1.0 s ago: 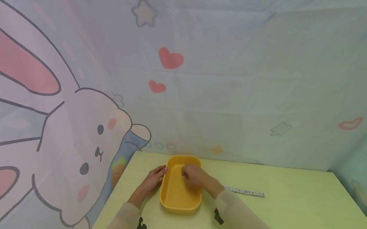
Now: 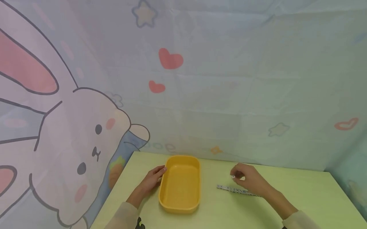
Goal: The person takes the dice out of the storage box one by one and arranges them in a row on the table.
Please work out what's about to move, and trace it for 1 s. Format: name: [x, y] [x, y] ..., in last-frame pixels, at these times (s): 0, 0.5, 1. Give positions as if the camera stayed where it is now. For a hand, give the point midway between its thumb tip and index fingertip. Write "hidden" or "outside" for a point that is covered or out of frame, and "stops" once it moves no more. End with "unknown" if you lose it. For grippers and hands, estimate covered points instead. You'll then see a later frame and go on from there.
small white die: [233, 177] [262, 188] hidden
right hand: [227, 174] [255, 184] unknown

